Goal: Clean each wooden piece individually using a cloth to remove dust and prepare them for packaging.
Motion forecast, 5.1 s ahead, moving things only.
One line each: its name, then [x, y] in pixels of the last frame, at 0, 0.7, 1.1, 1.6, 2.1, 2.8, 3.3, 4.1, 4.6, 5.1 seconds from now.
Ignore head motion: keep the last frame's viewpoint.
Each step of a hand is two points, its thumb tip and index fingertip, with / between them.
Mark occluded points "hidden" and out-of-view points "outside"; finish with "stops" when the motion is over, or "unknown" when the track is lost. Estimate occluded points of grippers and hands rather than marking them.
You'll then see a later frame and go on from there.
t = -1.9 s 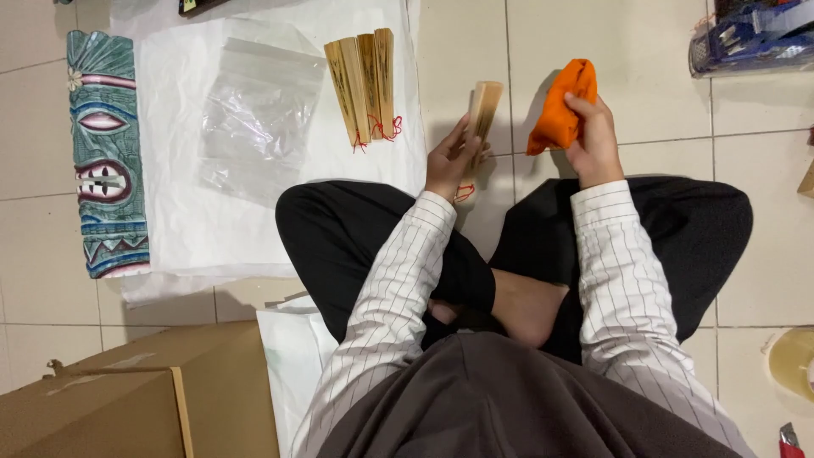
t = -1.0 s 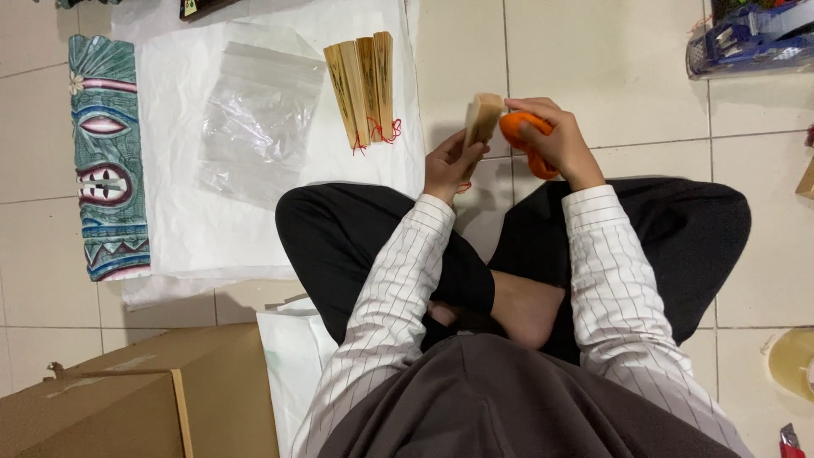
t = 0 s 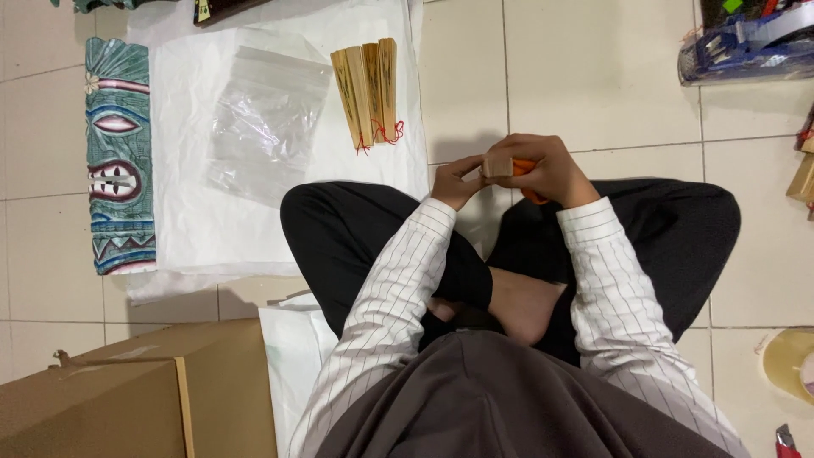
folded wooden fan with red string: [492, 167] [494, 163] [500, 164] [504, 173] [490, 168] [491, 165] [499, 172] [484, 184] [489, 164] [475, 161]
orange cloth: [530, 179] [528, 172] [531, 177] [539, 174] [548, 171] [515, 198] [524, 204] [504, 172] [534, 170] [511, 191]
left hand: [496, 177]/[488, 155] [495, 166]/[493, 147] [515, 170]/[506, 143] [511, 180]/[506, 155] [506, 169]/[499, 150] [512, 177]/[494, 140] [504, 180]/[498, 150] [502, 178]/[494, 152] [498, 170]/[486, 144] [467, 147]/[454, 131]
right hand: [488, 180]/[485, 159] [499, 177]/[504, 146] [504, 174]/[505, 150] [505, 187]/[506, 160] [519, 174]/[527, 138] [493, 174]/[494, 169] [510, 191]/[496, 169] [516, 201]/[488, 167] [550, 164]/[519, 151] [480, 194]/[483, 165]

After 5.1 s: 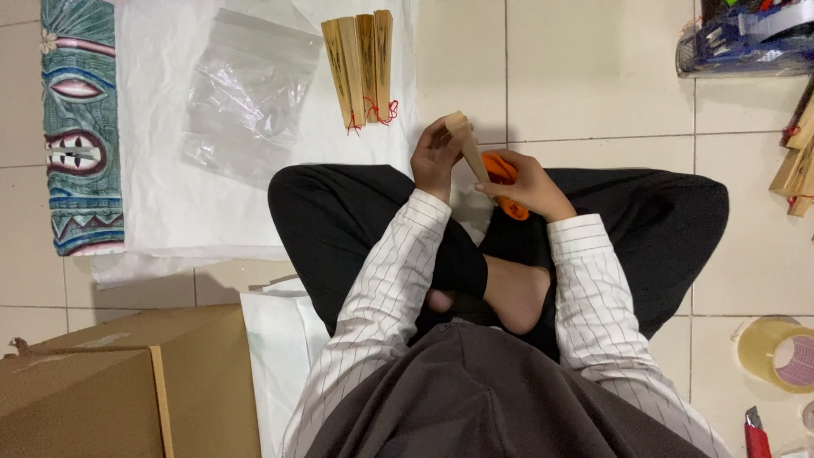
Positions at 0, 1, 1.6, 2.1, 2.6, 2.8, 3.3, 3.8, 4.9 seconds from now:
folded wooden fan with red string: [469, 150] [469, 167] [465, 149] [487, 175] [482, 168] [472, 157] [457, 152] [446, 148] [447, 128]
orange cloth: [505, 182] [509, 193] [505, 186] [517, 130] [510, 135] [535, 142] [507, 156] [487, 169] [507, 180]
left hand: [461, 136]/[449, 119] [440, 123]/[441, 112] [442, 123]/[468, 117] [488, 141]/[501, 147] [481, 138]/[495, 148] [462, 130]/[481, 134] [441, 125]/[466, 124] [426, 126]/[447, 122] [423, 121]/[419, 108]
right hand: [473, 184]/[477, 154] [477, 184]/[470, 173] [479, 175]/[476, 160] [522, 145]/[515, 119] [518, 137]/[492, 124] [546, 139]/[527, 118] [517, 154]/[498, 143] [488, 174]/[472, 166] [501, 149]/[500, 165]

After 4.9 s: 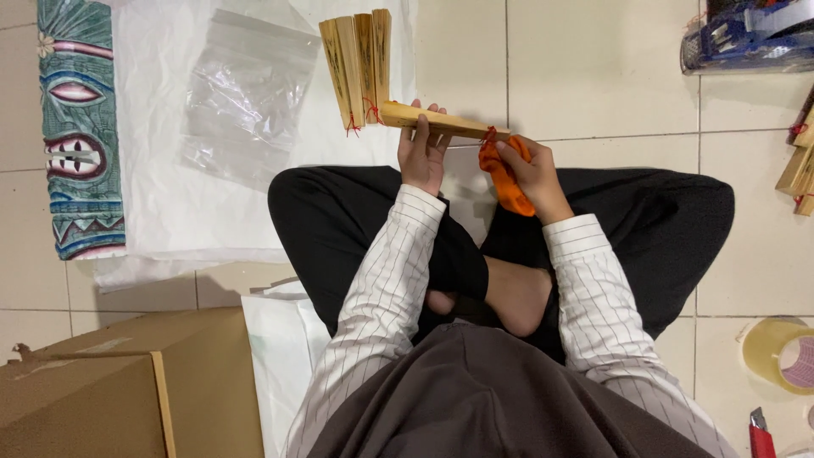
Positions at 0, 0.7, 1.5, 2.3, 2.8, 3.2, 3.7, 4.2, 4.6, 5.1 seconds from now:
folded wooden fan with red string: [445, 123] [447, 121] [436, 124] [429, 126] [426, 124] [445, 125] [444, 129] [483, 146] stops
orange cloth: [506, 176] [522, 160] [510, 155] [519, 156] [520, 160] [509, 179] [521, 185] [506, 137] [541, 125] [539, 125]
left hand: [421, 117]/[417, 103] [447, 117]/[431, 102] [445, 119]/[418, 106] [431, 116]/[409, 107] [421, 115]/[404, 103] [448, 120]/[432, 104] [459, 125]/[443, 114] [490, 144]/[487, 130] [502, 149]/[494, 133] [498, 149]/[489, 134]
right hand: [499, 144]/[499, 161] [502, 137]/[503, 129] [512, 159]/[495, 133] [528, 151]/[512, 129] [520, 138]/[514, 127] [497, 143]/[492, 146] [488, 154]/[497, 164] [507, 145]/[494, 123] [552, 127]/[535, 104] [547, 134]/[534, 113]

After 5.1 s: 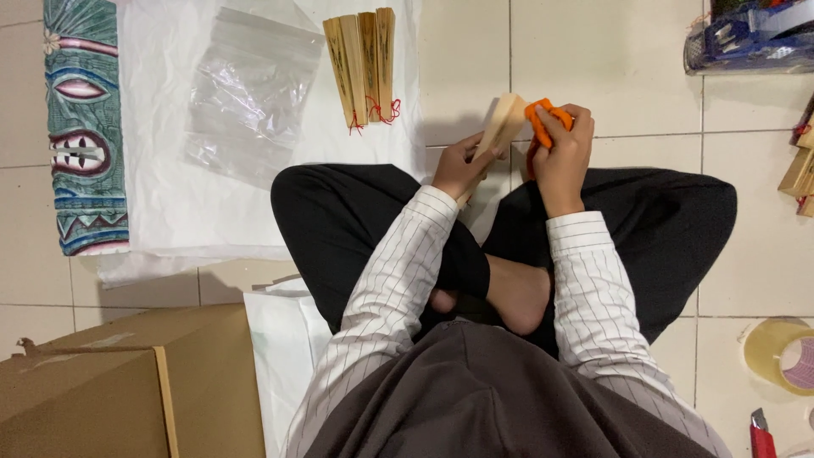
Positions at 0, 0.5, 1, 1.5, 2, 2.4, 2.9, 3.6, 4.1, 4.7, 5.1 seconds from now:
folded wooden fan with red string: [491, 142] [506, 147] [507, 159] [514, 167] [510, 157] [491, 133] [498, 140] [505, 143] [497, 136] [476, 132] [480, 138]
orange cloth: [542, 125] [525, 165] [530, 169] [536, 176] [528, 170] [558, 127] [550, 129] [553, 142] [558, 140] [540, 132] [526, 142]
left hand: [501, 148]/[492, 133] [511, 159]/[507, 139] [511, 171]/[511, 151] [514, 174]/[521, 164] [508, 165]/[512, 153] [499, 144]/[494, 130] [501, 149]/[495, 138] [500, 158]/[498, 137] [492, 151]/[489, 129] [480, 135]/[484, 127] [484, 134]/[489, 129]
right hand: [551, 133]/[538, 113] [530, 133]/[524, 130] [518, 140]/[518, 130] [516, 153]/[513, 134] [542, 124]/[513, 127] [565, 106]/[575, 83] [550, 112]/[549, 96] [552, 116]/[544, 105] [563, 114]/[556, 106] [548, 112]/[551, 92] [524, 123]/[528, 108]

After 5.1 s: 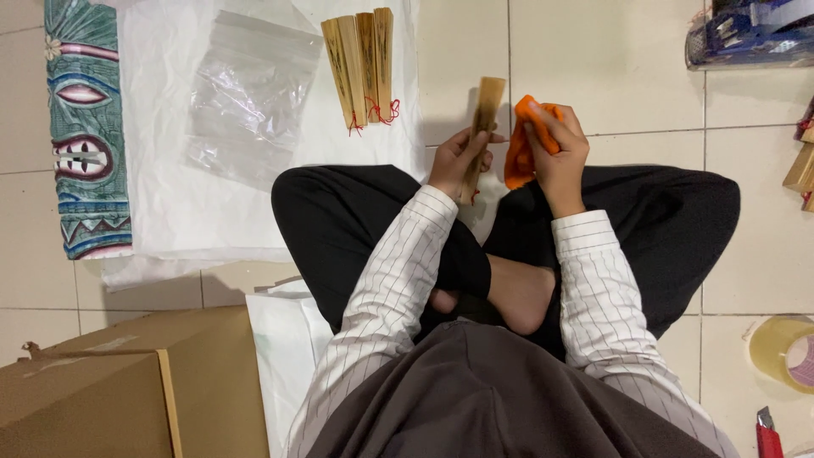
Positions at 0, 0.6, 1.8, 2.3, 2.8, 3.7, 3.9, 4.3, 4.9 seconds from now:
folded wooden fan with red string: [481, 135] [494, 144] [430, 121] [470, 136] [487, 151] [483, 151] [480, 144] [464, 141] [448, 136]
orange cloth: [527, 139] [525, 124] [479, 167] [516, 133] [528, 119] [506, 127] [509, 134] [492, 146] [483, 158]
left hand: [485, 131]/[490, 126] [497, 139]/[497, 129] [418, 119]/[431, 115] [459, 123]/[472, 115] [484, 133]/[496, 118] [478, 131]/[485, 120] [473, 129]/[478, 118] [456, 128]/[462, 119] [433, 125]/[443, 113]
right hand: [525, 120]/[529, 104] [523, 121]/[523, 101] [483, 176]/[458, 168] [527, 127]/[517, 100] [532, 129]/[513, 101] [507, 140]/[491, 117] [511, 141]/[496, 128] [494, 154]/[478, 142] [486, 162]/[468, 155]

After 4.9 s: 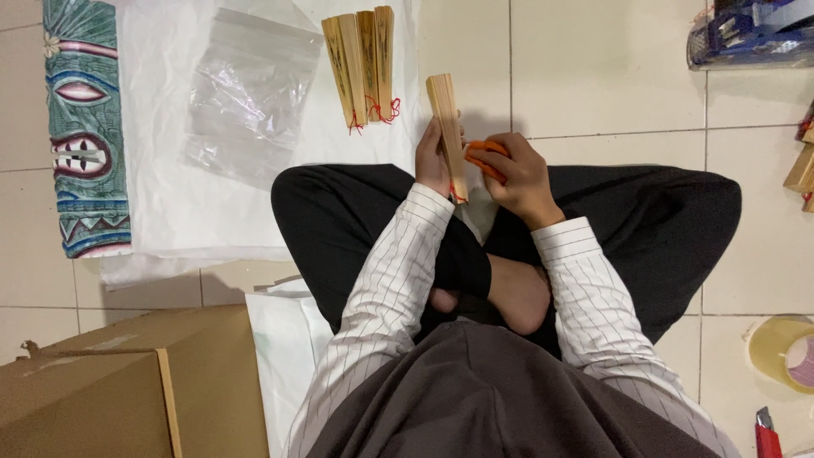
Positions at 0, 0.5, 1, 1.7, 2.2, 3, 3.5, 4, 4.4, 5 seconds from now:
folded wooden fan with red string: [449, 135] [432, 130] [423, 133] [446, 132] [442, 144] [467, 123] [450, 111] [446, 109] [405, 97] [392, 79]
orange cloth: [485, 158] [478, 169] [483, 167] [492, 198] [496, 206] [498, 200] [493, 191] [495, 186] [489, 185] [481, 205]
left hand: [434, 124]/[444, 112] [417, 124]/[428, 111] [402, 127]/[397, 110] [446, 114]/[447, 98] [428, 112]/[430, 98] [436, 117]/[479, 101] [461, 125]/[437, 112] [454, 128]/[432, 106] [412, 104]/[393, 93] [397, 87]/[376, 64]
right hand: [487, 161]/[469, 154] [477, 174]/[463, 172] [490, 168]/[467, 163] [468, 166]/[467, 171] [464, 192]/[467, 194] [484, 178]/[475, 177] [480, 156]/[478, 159] [485, 152]/[482, 155] [477, 151]/[476, 156] [474, 174]/[472, 192]

